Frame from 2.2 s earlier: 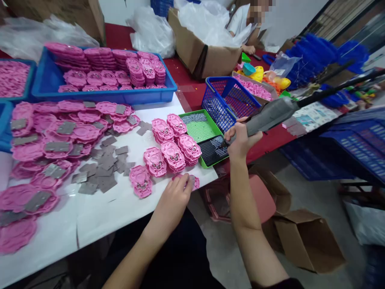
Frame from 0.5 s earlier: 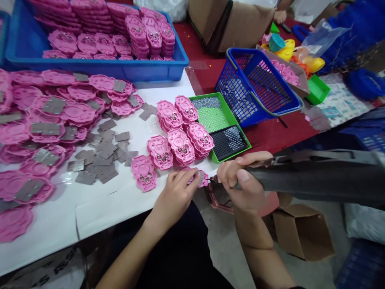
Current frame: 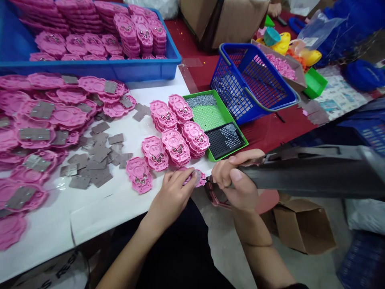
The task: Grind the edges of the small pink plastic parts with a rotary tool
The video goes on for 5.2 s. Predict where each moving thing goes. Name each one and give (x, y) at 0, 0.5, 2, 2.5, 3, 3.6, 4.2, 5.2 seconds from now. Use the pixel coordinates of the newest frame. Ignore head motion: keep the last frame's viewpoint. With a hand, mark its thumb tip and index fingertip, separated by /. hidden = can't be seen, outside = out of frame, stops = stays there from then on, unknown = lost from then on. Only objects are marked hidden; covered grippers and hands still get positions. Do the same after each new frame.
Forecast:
gray electric rotary tool: (304, 172) (298, 168) (287, 166) (281, 168) (301, 175) (348, 191) (355, 196) (310, 203)
left hand: (192, 185)/(200, 175) (192, 185)/(199, 177) (193, 185)/(199, 177) (192, 185)/(198, 178) (193, 185)/(198, 177) (196, 188)/(200, 176) (197, 190)/(200, 188) (198, 191)/(200, 190)
right hand: (230, 171)/(237, 165) (230, 168)/(235, 164) (220, 167)/(226, 165) (211, 171)/(215, 164) unknown

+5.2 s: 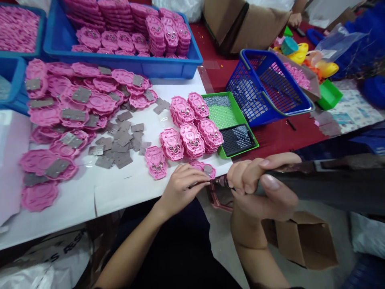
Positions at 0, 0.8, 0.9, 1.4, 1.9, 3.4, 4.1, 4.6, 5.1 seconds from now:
gray electric rotary tool: (328, 181) (312, 153) (304, 152) (291, 144) (327, 145) (347, 124) (301, 160) (275, 152) (306, 131)
left hand: (210, 183)/(212, 182) (207, 178)/(209, 173) (207, 178)/(209, 174) (208, 179)/(211, 174) (208, 179)/(209, 175) (208, 183)/(211, 175) (210, 184)/(213, 178) (211, 184)/(209, 180) (209, 187)/(213, 181)
right hand: (264, 178)/(269, 174) (250, 150)/(254, 149) (248, 150)/(252, 149) (233, 148)/(238, 149) (261, 147)/(265, 142) (293, 118)/(292, 121) (240, 157)/(245, 155) (220, 159)/(228, 154) unknown

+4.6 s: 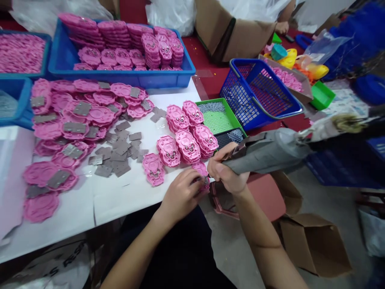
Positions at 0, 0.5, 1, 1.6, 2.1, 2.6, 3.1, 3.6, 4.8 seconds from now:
gray electric rotary tool: (265, 154) (293, 133) (319, 113) (318, 112) (340, 131) (291, 167) (279, 166) (352, 175) (331, 193)
left hand: (208, 188)/(207, 184) (207, 191)/(211, 184) (205, 187)/(210, 182) (202, 186)/(209, 181) (203, 186)/(210, 181) (206, 185)/(209, 182) (205, 185)/(207, 181) (206, 187)/(211, 181) (155, 170)/(151, 143)

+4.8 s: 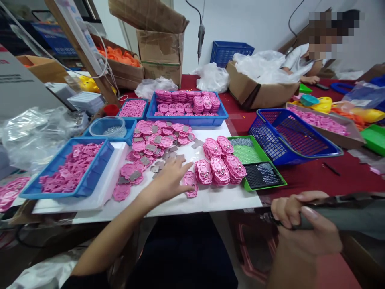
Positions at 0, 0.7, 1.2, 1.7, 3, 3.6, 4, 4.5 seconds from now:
gray electric rotary tool: (346, 217) (345, 216) (358, 215) (356, 212) (358, 206) (365, 214) (368, 219) (346, 215)
pink plastic part: (190, 185) (195, 199) (210, 195) (206, 194) (210, 195) (211, 199) (211, 199) (208, 199)
small gray plate: hidden hidden hidden hidden (213, 194) (216, 198) (207, 199) hidden
left hand: (191, 184)/(192, 163) (205, 209)/(196, 185) (218, 202)/(205, 190) (183, 177)/(187, 171) (212, 201)/(216, 199) (216, 206)/(222, 200) (202, 203)/(210, 192) (168, 173)/(167, 162)
right hand: (303, 209)/(302, 200) (304, 204)/(304, 197) (312, 204)/(312, 197) (310, 201)/(310, 195) (306, 199)/(307, 193) (310, 198)/(311, 195) (317, 204)/(315, 199) (307, 203)/(309, 196)

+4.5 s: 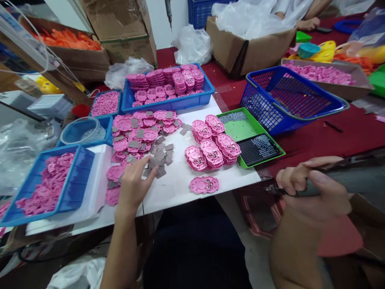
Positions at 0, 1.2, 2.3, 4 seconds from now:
gray electric rotary tool: (355, 183) (384, 178) outside (345, 161)
pink plastic part: (204, 185) (209, 183) (210, 184) (223, 188)
small gray plate: hidden (211, 182) (212, 183) (226, 186)
left hand: (157, 168)/(153, 157) (213, 187)/(214, 186) (212, 189)/(214, 187) (227, 194)/(232, 189)
right hand: (307, 175)/(311, 167) (318, 170)/(318, 165) (325, 140)/(327, 139) (292, 155)/(297, 152)

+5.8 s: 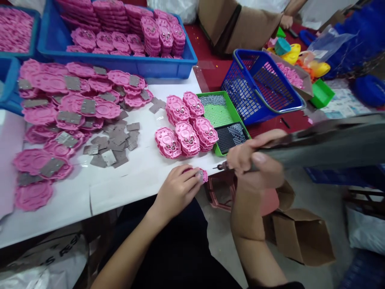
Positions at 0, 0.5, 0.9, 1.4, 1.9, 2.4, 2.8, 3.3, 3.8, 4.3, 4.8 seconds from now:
gray electric rotary tool: (313, 146) (321, 121) (326, 109) (320, 105) (317, 107) (337, 152) (292, 157) (276, 155) (278, 159) (269, 151) (369, 135)
left hand: (202, 182)/(204, 179) (200, 182)/(203, 178) (200, 182)/(203, 178) (200, 182)/(206, 175) (201, 181)/(205, 176) (201, 179)/(204, 169) (201, 178)/(203, 173) (201, 178)/(203, 172) (201, 178)/(203, 172) (201, 178)/(202, 173) (195, 179)/(202, 170)

